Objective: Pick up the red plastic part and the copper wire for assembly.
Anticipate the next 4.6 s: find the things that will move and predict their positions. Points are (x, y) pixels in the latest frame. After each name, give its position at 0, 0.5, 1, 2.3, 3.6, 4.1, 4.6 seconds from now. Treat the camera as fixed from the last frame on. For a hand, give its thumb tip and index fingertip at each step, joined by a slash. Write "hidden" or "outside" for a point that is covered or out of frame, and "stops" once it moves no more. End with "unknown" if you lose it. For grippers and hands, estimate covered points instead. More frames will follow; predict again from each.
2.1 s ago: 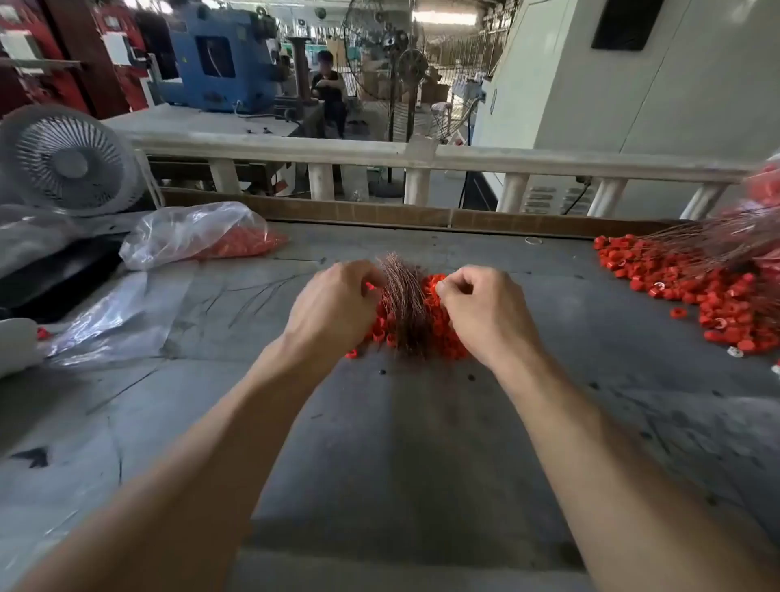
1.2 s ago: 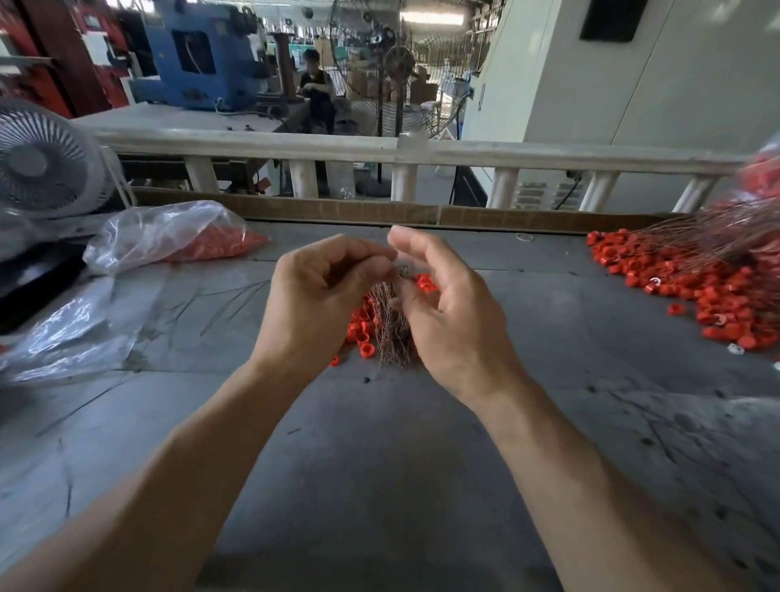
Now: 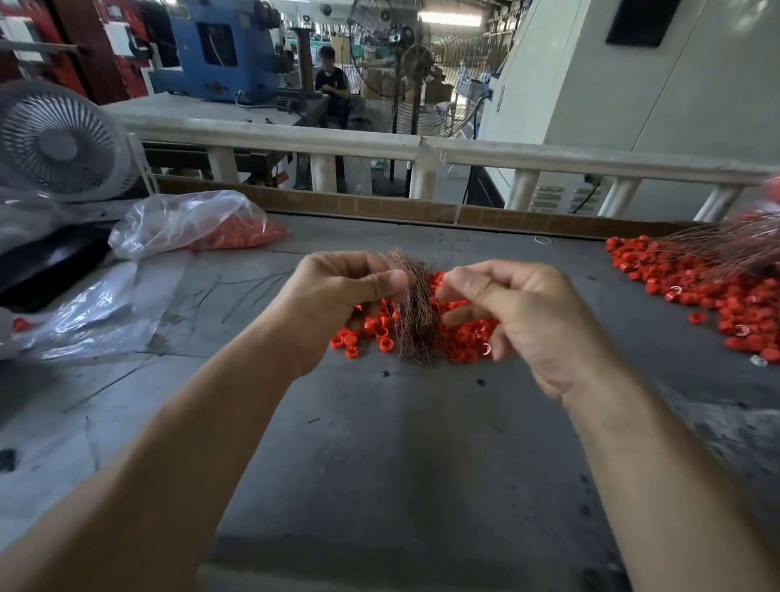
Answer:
thin copper wire: (429, 280) (487, 355) (471, 341) (420, 287) (425, 293) (423, 304) (419, 297)
left hand: (404, 283)/(400, 293) (373, 311)/(354, 316) (373, 300)/(379, 294) (398, 294)/(408, 268) (401, 302)/(416, 280) stops
right hand: (455, 274)/(449, 286) (458, 281)/(456, 289) (453, 294)/(446, 295) (433, 280)/(426, 294) (431, 292)/(431, 304) (433, 301)/(415, 298) (422, 297)/(423, 308)

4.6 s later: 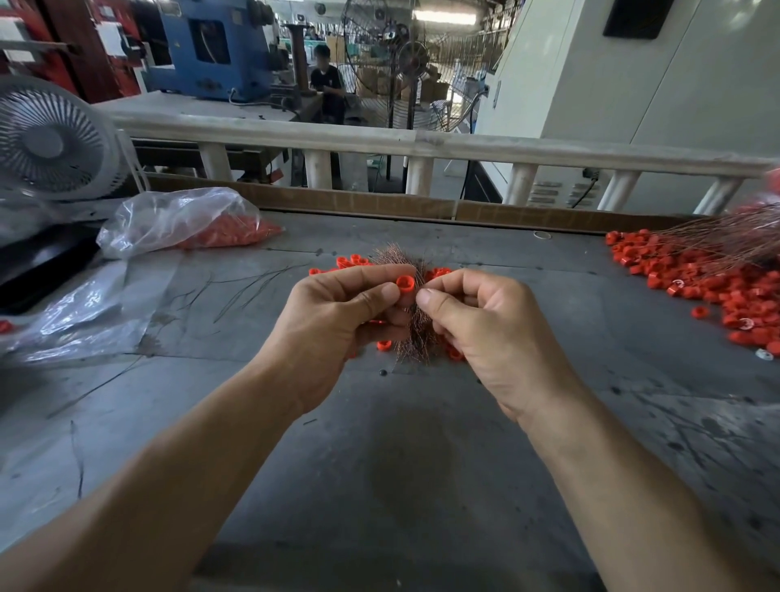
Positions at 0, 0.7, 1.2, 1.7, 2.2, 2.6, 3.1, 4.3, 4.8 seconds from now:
red plastic cap: (406, 283) (411, 288) (404, 282) (400, 289) (398, 289) (413, 299) (427, 304) (425, 300) (416, 294)
small red plastic insert: hidden hidden hidden hidden hidden (475, 298) (436, 297) (426, 296) hidden
left hand: (395, 295)/(410, 275) (396, 296)/(416, 276) (393, 290)/(404, 278) (395, 293)/(401, 283) (393, 295)/(399, 286) (408, 302)/(413, 295) (420, 310)/(425, 300) (422, 308)/(423, 298) (414, 306)/(414, 299)
right hand: (419, 293)/(420, 304) (420, 291)/(423, 307) (427, 296)/(412, 290) (494, 276)/(484, 269) (472, 351)/(476, 340) (479, 295)/(477, 305) (441, 301)/(439, 300) (436, 303)/(431, 300) (425, 319)/(418, 299)

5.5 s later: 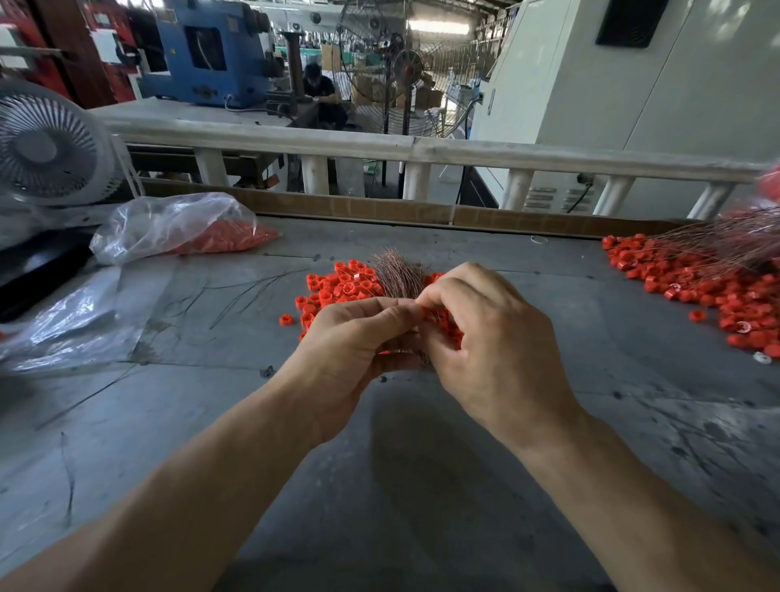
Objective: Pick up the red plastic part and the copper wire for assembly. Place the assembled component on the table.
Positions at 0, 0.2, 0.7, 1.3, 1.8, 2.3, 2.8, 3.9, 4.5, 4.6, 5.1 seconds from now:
red plastic cap: (420, 297) (421, 296) (425, 295) hidden hidden hidden hidden (563, 337) (559, 338) (559, 338) hidden
left hand: (411, 313)/(423, 319) (415, 316)/(425, 322) (418, 300)/(422, 291) (421, 307)/(436, 298) (427, 298)/(429, 310) (423, 301)/(420, 314) (368, 263)/(402, 307) (345, 314)/(332, 299) (343, 309)/(341, 304) (346, 307)/(346, 302) (372, 303)/(383, 287)
right hand: (422, 320)/(425, 314) (428, 319)/(432, 318) (451, 296)/(451, 271) (438, 298)/(441, 309) (430, 305)/(439, 314) (423, 319)/(431, 310) (437, 336)/(433, 328) (547, 309)/(560, 310) (427, 322)/(414, 312) (429, 320)/(420, 313) (465, 281)/(446, 279)

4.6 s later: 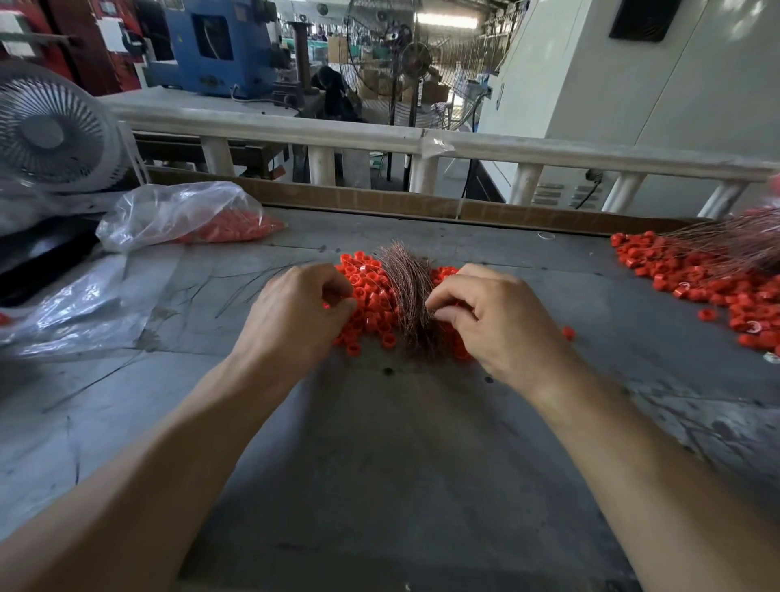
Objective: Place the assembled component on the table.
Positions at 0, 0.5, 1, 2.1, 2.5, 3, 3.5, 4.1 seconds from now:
red plastic cap: hidden hidden (417, 299) (423, 298) (427, 301) (430, 299) (432, 302) (425, 299)
thin copper wire: hidden hidden (502, 323) (433, 317) (435, 315) (437, 310) (438, 312) (438, 304)
left hand: (352, 298)/(352, 293) (379, 294)/(390, 278) (415, 313)/(428, 287) (426, 317)/(440, 284) (423, 313)/(428, 293) (420, 310)/(438, 287) (416, 307)/(436, 289) (412, 310)/(431, 290)
right hand: (436, 312)/(427, 306) (474, 274)/(455, 271) (529, 266)/(513, 239) (442, 303)/(437, 307) (442, 305)/(438, 310) (441, 309)/(442, 318) (440, 309)/(442, 320) (450, 304)/(438, 312)

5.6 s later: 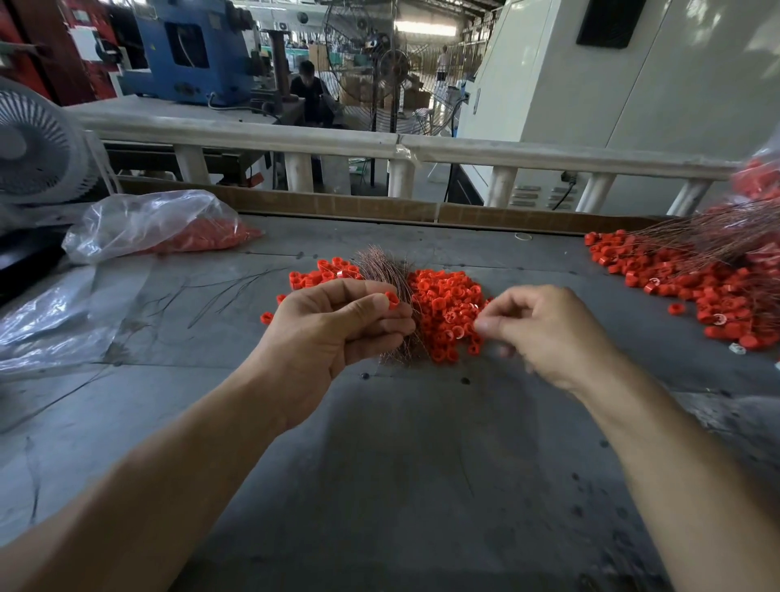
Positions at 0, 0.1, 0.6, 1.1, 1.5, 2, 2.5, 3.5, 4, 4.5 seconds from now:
red plastic cap: (391, 299) (394, 299) (396, 300) (399, 300) (400, 299) (398, 297) (401, 303) (399, 309) (396, 323) (438, 301)
small red plastic insert: hidden (456, 304) (420, 300) (412, 295) (405, 296) hidden hidden hidden hidden hidden
left hand: (384, 303)/(391, 295) (387, 303)/(395, 296) (389, 301)/(398, 294) (392, 305)/(404, 295) (394, 306)/(402, 296) (394, 303)/(402, 298) (393, 308)/(410, 308) (382, 294)/(391, 289) (369, 288)/(374, 291) (349, 269)/(356, 275)
right hand: (475, 325)/(483, 329) (457, 310)/(462, 309) (430, 298)/(421, 300) (417, 301)/(414, 293) (412, 305)/(409, 298) (405, 313)/(402, 297) (412, 305)/(415, 306) (403, 313)/(392, 298) (399, 330)/(392, 320) (444, 307)/(434, 297)

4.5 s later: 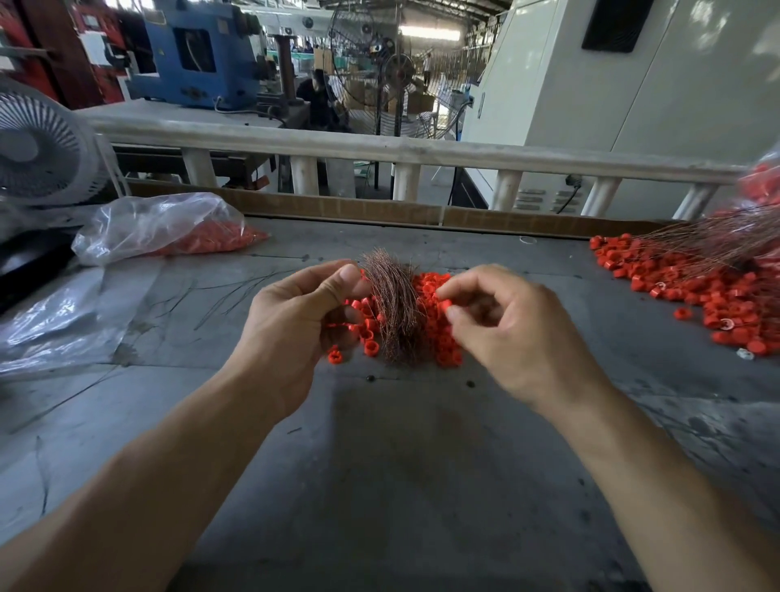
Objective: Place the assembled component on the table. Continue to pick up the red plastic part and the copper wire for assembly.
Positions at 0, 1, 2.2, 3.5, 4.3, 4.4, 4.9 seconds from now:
red plastic cap: (445, 305) hidden hidden (575, 344) stops
thin copper wire: hidden hidden hidden (470, 369) (419, 311) (416, 311) (412, 313)
left hand: (355, 272)/(362, 278) (334, 289)/(344, 290) (399, 331)/(409, 325) (355, 331)/(353, 322) (394, 326)/(399, 295) (398, 329)/(400, 293) (402, 327)/(404, 297)
right hand: (450, 311)/(439, 301) (548, 332)/(551, 334) (541, 227)/(536, 230) (459, 311)/(450, 311) (428, 312)/(420, 312) (426, 314)/(419, 314) (418, 317)/(414, 318)

